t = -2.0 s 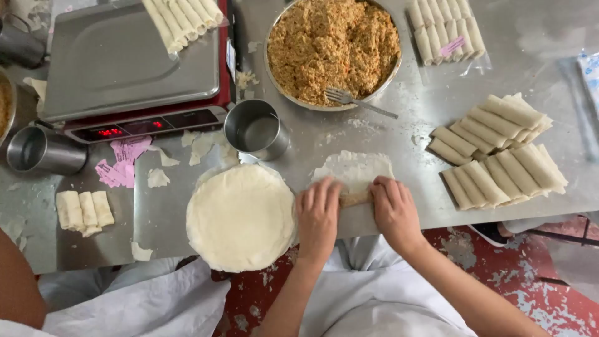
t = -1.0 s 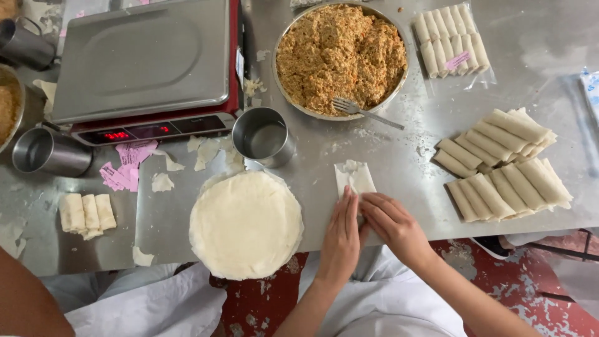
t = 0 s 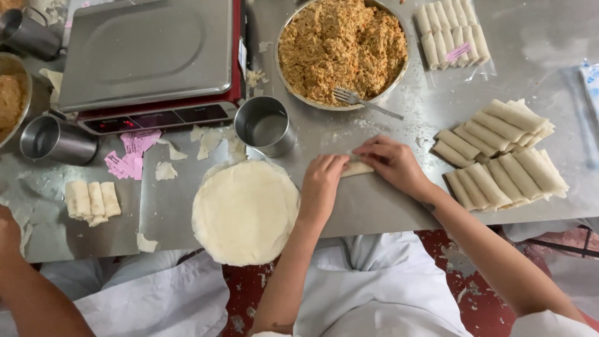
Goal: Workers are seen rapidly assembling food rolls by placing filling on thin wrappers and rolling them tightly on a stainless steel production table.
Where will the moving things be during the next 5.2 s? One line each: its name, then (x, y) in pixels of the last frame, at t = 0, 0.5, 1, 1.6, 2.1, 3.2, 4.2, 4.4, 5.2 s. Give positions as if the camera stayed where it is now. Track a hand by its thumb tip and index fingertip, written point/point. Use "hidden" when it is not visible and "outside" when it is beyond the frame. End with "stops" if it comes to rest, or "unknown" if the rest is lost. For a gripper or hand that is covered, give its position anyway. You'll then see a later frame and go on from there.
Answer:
spring roll wrapper with filling: (356, 168) (351, 158) (365, 218) (401, 241) hidden hidden hidden hidden hidden
left hand: (349, 167)/(348, 161) (341, 165)/(347, 157) (354, 224)/(356, 215) (376, 247)/(375, 217) (286, 225)/(280, 211) (293, 227)/(289, 213) (294, 225)/(288, 210) (291, 226)/(285, 212) (288, 232)/(278, 230)
right hand: (360, 161)/(355, 151) (357, 161)/(355, 155) (380, 218)/(368, 203) (409, 252)/(410, 205) (392, 272)/(382, 261) (398, 244)/(397, 236) (400, 246)/(404, 241) (417, 257)/(418, 259) (317, 199)/(310, 188)

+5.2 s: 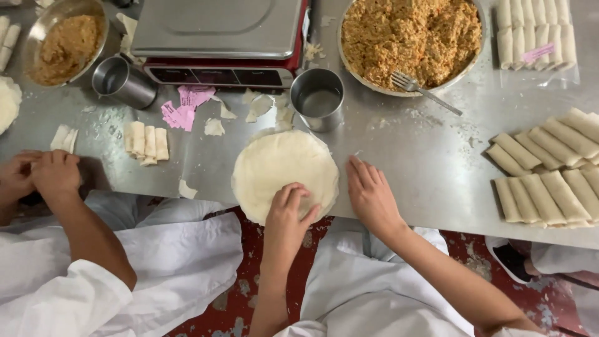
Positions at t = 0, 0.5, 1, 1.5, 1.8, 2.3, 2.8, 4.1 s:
thin bunch of round wrappers: (285, 175) (321, 176) (371, 183) (369, 182) (367, 181) (365, 182) (395, 193) (381, 177)
left hand: (319, 205)/(309, 201) (342, 194)/(344, 193) (398, 201)/(400, 196) (411, 218)/(403, 207) (413, 203)/(402, 196) (399, 188)/(398, 193) (425, 226)/(428, 222) (410, 194)/(404, 198)
right hand: (352, 179)/(348, 167) (349, 210)/(355, 180) (415, 214)/(421, 193) (415, 213)/(414, 195) (412, 208)/(406, 195) (408, 212)/(410, 198) (435, 178)/(432, 166) (429, 199)/(431, 203)

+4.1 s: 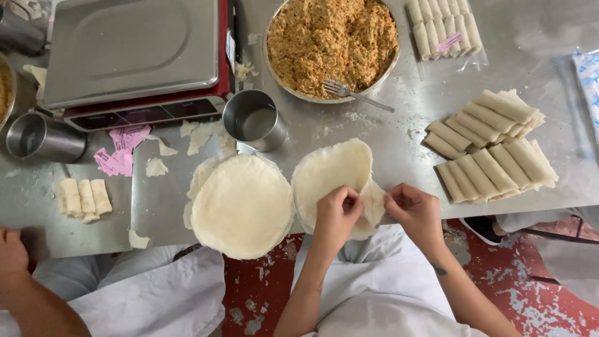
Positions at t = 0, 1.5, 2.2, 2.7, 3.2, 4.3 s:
thin bunch of round wrappers: (334, 185) (372, 197) (232, 205) hidden hidden hidden
spring roll wrapper: hidden hidden (282, 238) (328, 192) (328, 192) (357, 202)
left hand: (363, 198)/(358, 203) (188, 247)/(201, 275) (265, 224)/(256, 207) (373, 208)/(367, 199) (371, 205)/(366, 196) (347, 185)/(344, 188)
right hand: (382, 198)/(386, 202) (404, 164)/(417, 187) (333, 175)/(324, 162) (381, 204)/(374, 186) (373, 211)/(371, 191) (384, 185)/(386, 182)

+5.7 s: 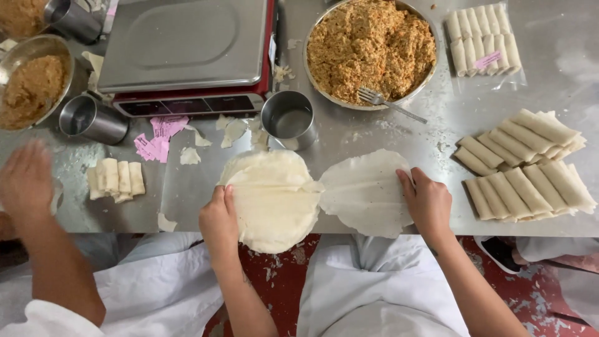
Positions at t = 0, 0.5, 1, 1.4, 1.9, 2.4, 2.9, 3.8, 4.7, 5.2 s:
spring roll wrapper: (368, 192) (377, 195) (381, 271) (377, 195) stops
metal fork: (390, 105) (390, 105) (390, 105) (390, 105) (390, 105) (390, 105) (390, 105) (383, 100) (406, 211) (404, 199)
left hand: (230, 188)/(228, 195) (259, 199)/(228, 184) (365, 232)/(365, 227) (379, 191)/(376, 163) (397, 243)/(381, 189) (392, 231)/(357, 182) (387, 214)/(352, 179) (413, 253)/(404, 189) (371, 233)/(354, 189) (373, 235)/(354, 188)
right hand: (401, 174)/(413, 192) (414, 194)/(433, 170) (447, 247)/(419, 230) (382, 188)/(380, 162) (261, 150)/(283, 143) (365, 186)/(350, 164) (386, 154)/(378, 159) (375, 103)/(374, 100) (414, 210)/(412, 209) (405, 203)/(406, 201)

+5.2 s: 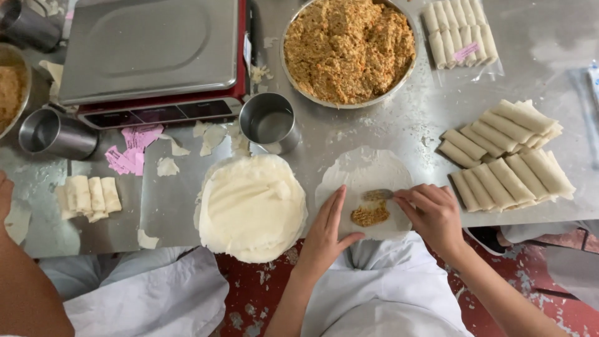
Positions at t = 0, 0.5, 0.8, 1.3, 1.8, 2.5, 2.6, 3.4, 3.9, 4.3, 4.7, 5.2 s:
spring roll wrapper: (365, 194) (367, 184) (364, 184) (363, 181) (365, 182) (363, 176) (361, 176) (359, 169) (355, 167) (354, 150) (367, 210) (380, 216)
metal fork: (395, 195) (375, 93) stops
portion of orange filling: (370, 215) (364, 199) (366, 198) (363, 193) (364, 193) hidden hidden hidden hidden hidden hidden hidden
left hand: (366, 234)/(344, 188) (347, 196)/(343, 193) (372, 211)/(366, 189) (345, 193)/(347, 189) (347, 189)/(344, 177) (374, 206)/(371, 194) (373, 207)/(362, 187) (355, 183)/(357, 170) (351, 177)/(349, 160) (350, 155)/(348, 151) (363, 220)/(364, 206) (365, 216)/(369, 210)
right hand: (397, 199)/(397, 196) (385, 105)/(369, 94) (376, 202)/(370, 184) (391, 190)/(383, 185) (381, 187)/(381, 189) (379, 198)/(375, 189) (373, 205)/(372, 192) (366, 184)/(364, 173) (364, 172)/(357, 159) (358, 153)/(356, 147) (380, 214)/(368, 204) (380, 224)/(370, 188)

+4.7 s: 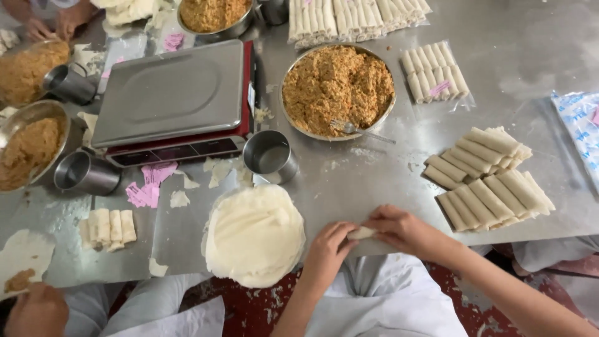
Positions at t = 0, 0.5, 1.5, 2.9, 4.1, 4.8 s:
spring roll wrapper: (361, 232) (372, 237) (465, 219) hidden hidden hidden
spring roll wrapper: (254, 233) (254, 233) (253, 232) (358, 247) (352, 216) (351, 216)
left hand: (357, 242)/(358, 228) (358, 237)/(361, 232) (271, 248)/(270, 244) (337, 222)/(335, 220) (389, 210)/(371, 189) (388, 210)/(372, 188)
right hand: (374, 236)/(362, 226) (374, 246)/(362, 211) (442, 213)/(439, 207) (378, 248)/(377, 201) (367, 185)/(372, 181) (371, 188)/(374, 187)

